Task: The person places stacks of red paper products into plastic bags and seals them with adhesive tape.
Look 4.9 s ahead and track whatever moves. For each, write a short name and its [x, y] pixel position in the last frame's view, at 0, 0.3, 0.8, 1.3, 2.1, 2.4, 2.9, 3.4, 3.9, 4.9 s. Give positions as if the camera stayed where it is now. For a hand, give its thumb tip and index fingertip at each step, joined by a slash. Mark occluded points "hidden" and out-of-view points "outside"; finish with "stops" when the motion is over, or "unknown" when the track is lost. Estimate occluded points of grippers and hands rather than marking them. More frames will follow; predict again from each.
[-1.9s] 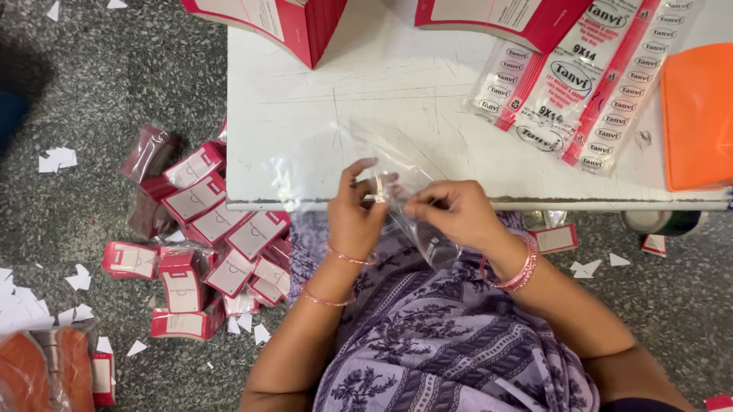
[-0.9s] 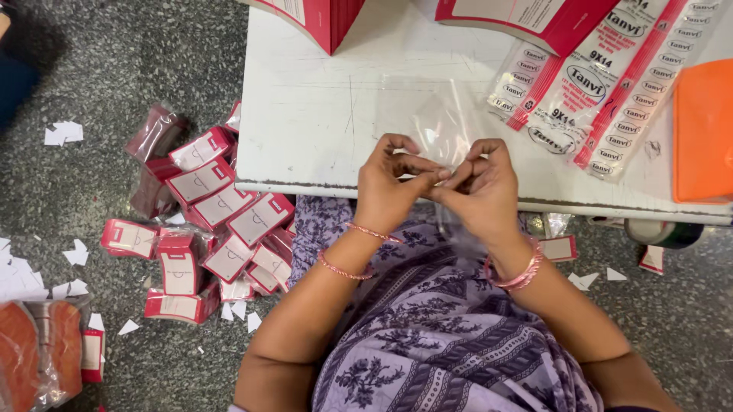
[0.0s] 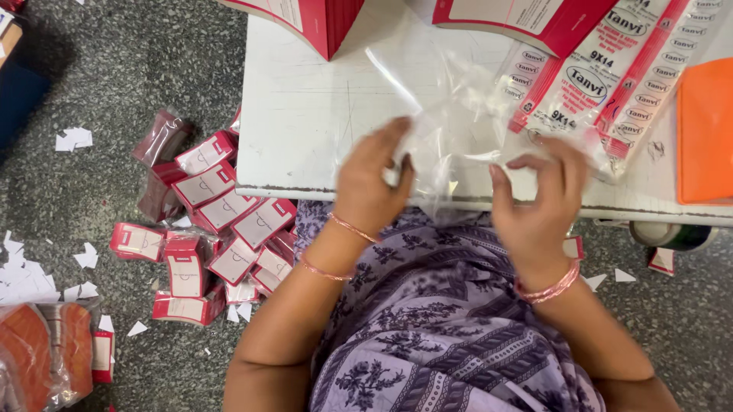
clear plastic bag: [458, 120] [450, 103] [226, 140] [264, 281] [155, 106] [220, 137] [241, 162] [249, 178] [259, 164] [272, 162]
stack of red and cream paper cards: [307, 19] [307, 19] [307, 19] outside [464, 92] [466, 130] [472, 173] [426, 141] [429, 144] [426, 158]
left hand: [403, 159]/[409, 123] [454, 190]/[480, 153] [331, 164]/[336, 150] [250, 256]/[240, 250] [208, 134]/[189, 85] [293, 124]/[305, 64] [297, 167]/[312, 92] [350, 177]/[344, 95] [351, 183]/[355, 104] [342, 187]/[355, 95]
right hand: [493, 168]/[512, 165] [446, 174]/[443, 140] [301, 175]/[258, 115] [283, 8]/outside [472, 136]/[465, 119] [456, 162]/[468, 122] [449, 166]/[418, 136] [428, 123]/[405, 90] [426, 189]/[396, 98] [417, 147]/[386, 88]

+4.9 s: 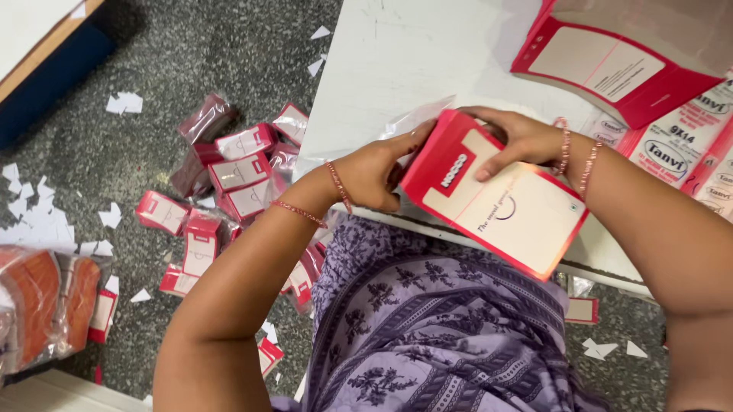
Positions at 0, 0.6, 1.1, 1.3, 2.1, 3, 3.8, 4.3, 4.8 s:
clear plastic bag: [338, 160] [329, 162] [349, 154] [365, 145] [414, 238] [453, 285] [490, 244] [540, 201] [508, 104]
stack of red and cream paper cards: [495, 192] [490, 190] [478, 196] [474, 199] [498, 117] [529, 130] stops
left hand: [398, 201]/[435, 115] [412, 157]/[429, 113] [453, 139]/[467, 114] [440, 160]/[482, 131] [486, 225]/[492, 165] [489, 157]/[468, 83] [411, 71]/[421, 73] [455, 25]/[455, 35] outside/[403, 0]
right hand: [480, 178]/[458, 115] [464, 169]/[450, 142] [456, 143]/[452, 133] [466, 141]/[467, 114] [507, 167]/[543, 74] [497, 148]/[499, 136] [580, 44]/[561, 70] [594, 16]/[592, 8] outside

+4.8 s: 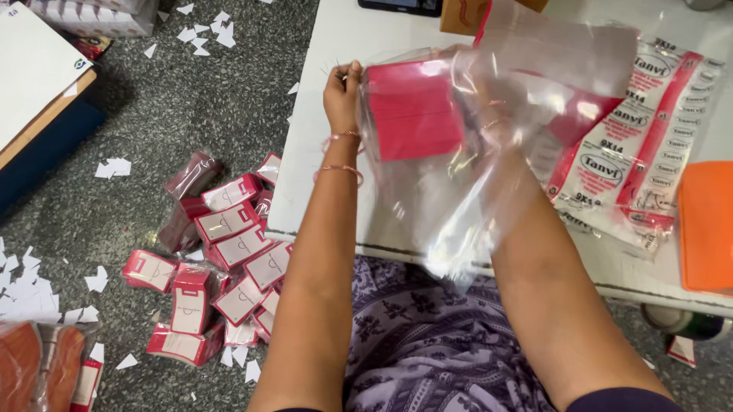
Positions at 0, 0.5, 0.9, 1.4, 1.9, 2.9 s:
clear plastic bag: [464, 154] [476, 175] [418, 121] [442, 74] [415, 129] [421, 141]
stack of red and cream paper cards: [415, 109] [419, 149] [414, 122] [435, 112] [413, 149] [420, 144]
left hand: [357, 63]/[363, 75] [394, 163]/[373, 98] [388, 156]/[378, 112] [408, 137]/[394, 120] [404, 228]/[381, 184] [395, 155]/[375, 157]
right hand: [436, 56]/[439, 62] [425, 86]/[424, 92] [444, 122]/[439, 106] [438, 156]/[440, 127] [436, 227]/[457, 183] [468, 213]/[482, 207]

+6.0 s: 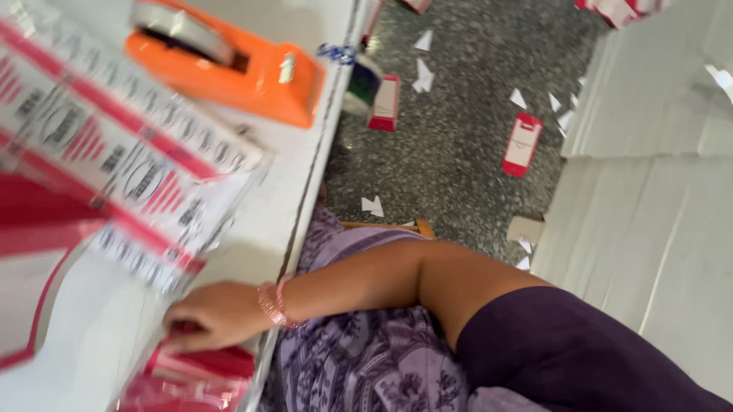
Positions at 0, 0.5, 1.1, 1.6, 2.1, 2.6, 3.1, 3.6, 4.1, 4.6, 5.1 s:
clear plastic bag: [183, 383] outside [117, 355] [160, 358] [143, 374] [160, 345] [163, 355] [118, 358] [70, 356] [11, 355] [22, 335]
stack of red and cream paper cards: [189, 381] outside [120, 348] [160, 348] [149, 362] [164, 334] [171, 349] [132, 356] [81, 355] [21, 354] [32, 334]
right hand: [172, 359]/[178, 334] [146, 371]/[133, 326] [182, 232]/[149, 238] [223, 268]/[186, 244] [247, 290]/[142, 256] [251, 316]/[147, 268] [217, 329]/[169, 267] [217, 324]/[188, 284] [203, 314]/[171, 286] [193, 338]/[118, 295] [179, 328]/[148, 297]

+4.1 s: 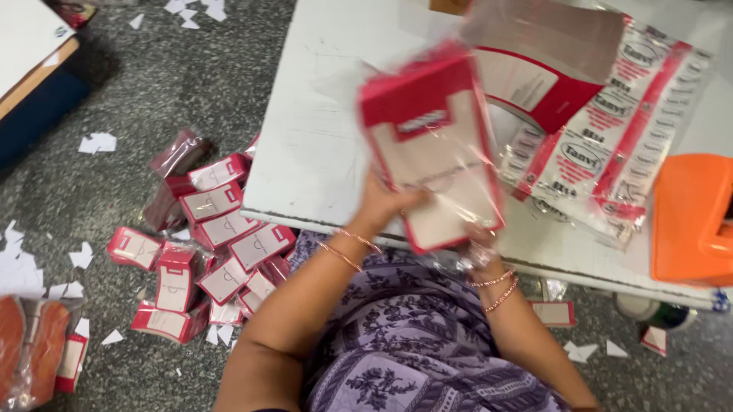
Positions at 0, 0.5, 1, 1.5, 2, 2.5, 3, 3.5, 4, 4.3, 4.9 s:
clear plastic bag: [429, 143] [428, 112] [428, 111] [420, 133] [417, 117] [446, 81] [449, 136] [444, 144] [443, 132] [431, 125] [466, 133]
stack of red and cream paper cards: [429, 149] [428, 117] [427, 116] [420, 140] [417, 113] [446, 85] [449, 139] [444, 148] [441, 140] [432, 133] [462, 138]
left hand: [428, 198]/[410, 149] [396, 198]/[377, 122] [400, 203]/[372, 137] [402, 227]/[365, 166] [392, 208]/[377, 195] [375, 49]/[366, 83] [407, 102]/[400, 131] [405, 114]/[402, 146] [391, 72]/[397, 119] [400, 70]/[405, 115] [423, 105]/[416, 39]
right hand: [468, 221]/[461, 189] [425, 213]/[461, 159] [426, 200]/[446, 175] [434, 219]/[446, 202] [444, 202]/[462, 191] [582, 1]/[574, 40] [523, 41]/outside [459, 93]/[445, 40] [576, 131]/[568, 115] [494, 102]/[480, 68] [556, 40]/outside

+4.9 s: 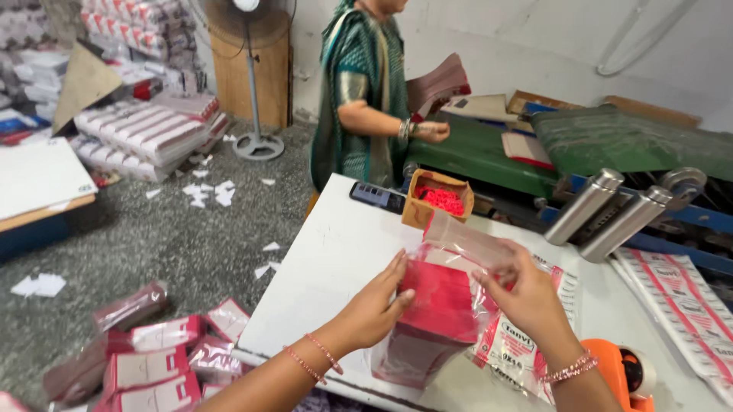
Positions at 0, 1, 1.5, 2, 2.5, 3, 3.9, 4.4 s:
clear plastic bag: [433, 315] [392, 260] [405, 265] [403, 284] [407, 294] [415, 293] [409, 290] [414, 294]
stack of red and cream paper cards: [431, 318] [389, 265] [403, 270] [400, 287] [400, 293] [412, 298] stops
left hand: [409, 290]/[406, 253] [378, 278]/[382, 246] [371, 262]/[376, 233] [392, 294]/[406, 281] [392, 298]/[399, 283] [412, 309]/[417, 274] [414, 290]/[386, 231] [421, 295]/[397, 243]
right hand: [479, 271]/[495, 244] [621, 292]/[627, 288] [489, 272]/[488, 269] [438, 236]/[442, 216] [465, 259]/[463, 233] [456, 299]/[458, 289] [438, 297]/[441, 295] [437, 258]/[443, 255]

